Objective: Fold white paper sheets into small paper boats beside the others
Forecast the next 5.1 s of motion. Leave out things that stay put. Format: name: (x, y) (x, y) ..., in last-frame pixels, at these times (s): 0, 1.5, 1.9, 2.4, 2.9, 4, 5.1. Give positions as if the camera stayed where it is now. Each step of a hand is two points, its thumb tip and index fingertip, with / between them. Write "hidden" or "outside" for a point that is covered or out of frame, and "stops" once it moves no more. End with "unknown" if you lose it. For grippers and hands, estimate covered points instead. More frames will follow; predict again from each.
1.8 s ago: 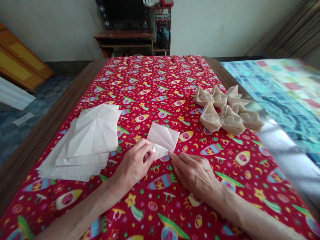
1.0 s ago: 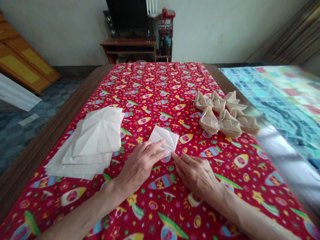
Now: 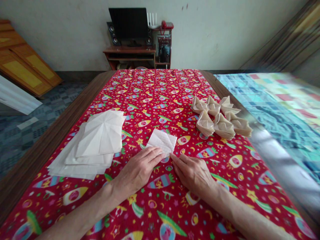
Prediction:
left hand: (153, 163)/(166, 156) (154, 151)/(155, 148) (156, 149)/(153, 150) (156, 150)/(153, 150) (164, 174)/(169, 158) (156, 164)/(162, 156) (151, 139)/(159, 139)
right hand: (176, 163)/(171, 157) (172, 163)/(167, 153) (172, 164)/(167, 153) (173, 164)/(166, 154) (172, 164)/(167, 157) (174, 160)/(169, 151) (174, 167)/(167, 164)

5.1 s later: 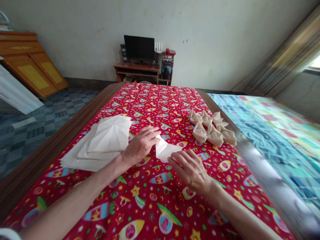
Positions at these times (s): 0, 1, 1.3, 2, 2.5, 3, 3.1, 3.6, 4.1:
left hand: (155, 140)/(162, 141) (148, 164)/(161, 158) (148, 166)/(162, 157) (151, 169)/(162, 160) (150, 169)/(162, 161) (148, 170)/(162, 161) (147, 171)/(162, 161) (150, 164)/(160, 166) (161, 154)/(167, 139)
right hand: (174, 164)/(168, 161) (166, 154)/(169, 157) (165, 154)/(169, 157) (165, 154)/(169, 156) (167, 166)/(158, 157) (176, 177)/(169, 161) (177, 176)/(170, 161) (175, 163)/(172, 164) (175, 156)/(178, 149)

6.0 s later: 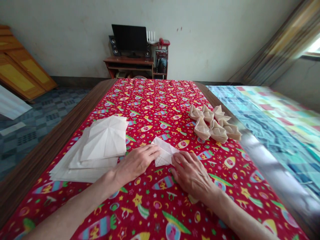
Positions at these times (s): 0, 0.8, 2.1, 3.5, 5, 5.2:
small folded white paper: (163, 152) (165, 153) (166, 142) (163, 148) stops
left hand: (151, 158)/(164, 153) (154, 154)/(158, 149) (154, 140)/(156, 143) (151, 147)/(146, 152) (165, 166)/(170, 151) (158, 165)/(165, 153)
right hand: (174, 168)/(172, 163) (181, 168)/(175, 162) (180, 143)/(179, 146) (175, 149)/(180, 155) (171, 167)/(166, 151) (174, 170)/(170, 152)

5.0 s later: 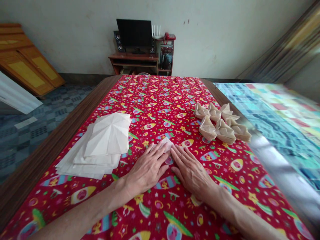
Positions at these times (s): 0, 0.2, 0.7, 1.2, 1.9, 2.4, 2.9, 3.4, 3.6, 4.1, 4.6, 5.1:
small folded white paper: (166, 146) (167, 146) (165, 147) (165, 144) (157, 138) (166, 146) (166, 151) stops
left hand: (167, 165)/(173, 151) (160, 164)/(168, 152) (153, 155)/(158, 150) (157, 151)/(164, 145) (163, 144)/(161, 132) (160, 143)/(166, 132) (159, 150)/(165, 149) (161, 151)/(167, 144) (161, 154)/(166, 149) (163, 158)/(166, 160) (161, 153)/(160, 155) (160, 149)/(155, 152)
right hand: (173, 167)/(168, 150) (177, 169)/(173, 151) (181, 158)/(174, 154) (170, 154)/(166, 152) (166, 147)/(166, 149) (174, 142)/(173, 145) (174, 151)/(169, 148) (174, 151)/(170, 150) (176, 152)/(171, 150) (176, 153)/(171, 151) (174, 154)/(172, 156) (173, 148)/(176, 152)

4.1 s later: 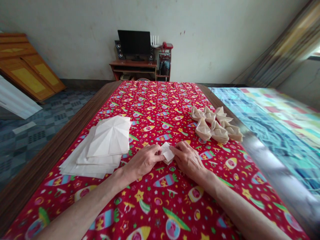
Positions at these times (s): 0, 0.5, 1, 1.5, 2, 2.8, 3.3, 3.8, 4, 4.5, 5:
small folded white paper: (167, 153) (166, 153) (166, 153) (166, 153) (167, 153) (165, 153) (167, 153) (168, 149) (165, 142) (167, 149) (163, 155)
left hand: (162, 158)/(165, 160) (160, 153)/(159, 155) (160, 149)/(154, 152) (161, 148)/(161, 143) (163, 162)/(170, 150) (155, 162)/(162, 153) (158, 149)/(157, 151) (163, 145)/(159, 152) (167, 142)/(170, 147) (160, 147)/(161, 134) (159, 148)/(164, 142)
right hand: (174, 153)/(170, 151) (173, 154)/(170, 156) (172, 148)/(174, 152) (172, 149)/(175, 152) (173, 149)/(175, 149) (182, 164)/(169, 153) (187, 167)/(174, 155) (170, 159)/(166, 148) (169, 150)/(164, 138) (173, 144)/(170, 142) (171, 151)/(171, 151)

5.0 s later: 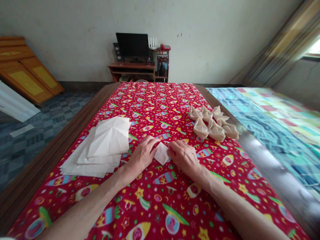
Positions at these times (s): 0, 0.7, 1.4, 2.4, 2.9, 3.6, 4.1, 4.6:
small folded white paper: (162, 153) (163, 154) (162, 154) (161, 150) stops
left hand: (158, 147)/(162, 141) (151, 158)/(161, 153) (153, 159)/(160, 153) (154, 151)/(152, 154) (155, 149)/(151, 153) (161, 165)/(167, 151) (160, 165)/(166, 152) (151, 164)/(159, 151)
right hand: (170, 149)/(170, 149) (175, 165)/(163, 161) (175, 163)/(166, 159) (167, 149)/(169, 154) (166, 148)/(169, 151) (166, 148)/(169, 151) (167, 163)/(158, 152) (171, 168)/(164, 153)

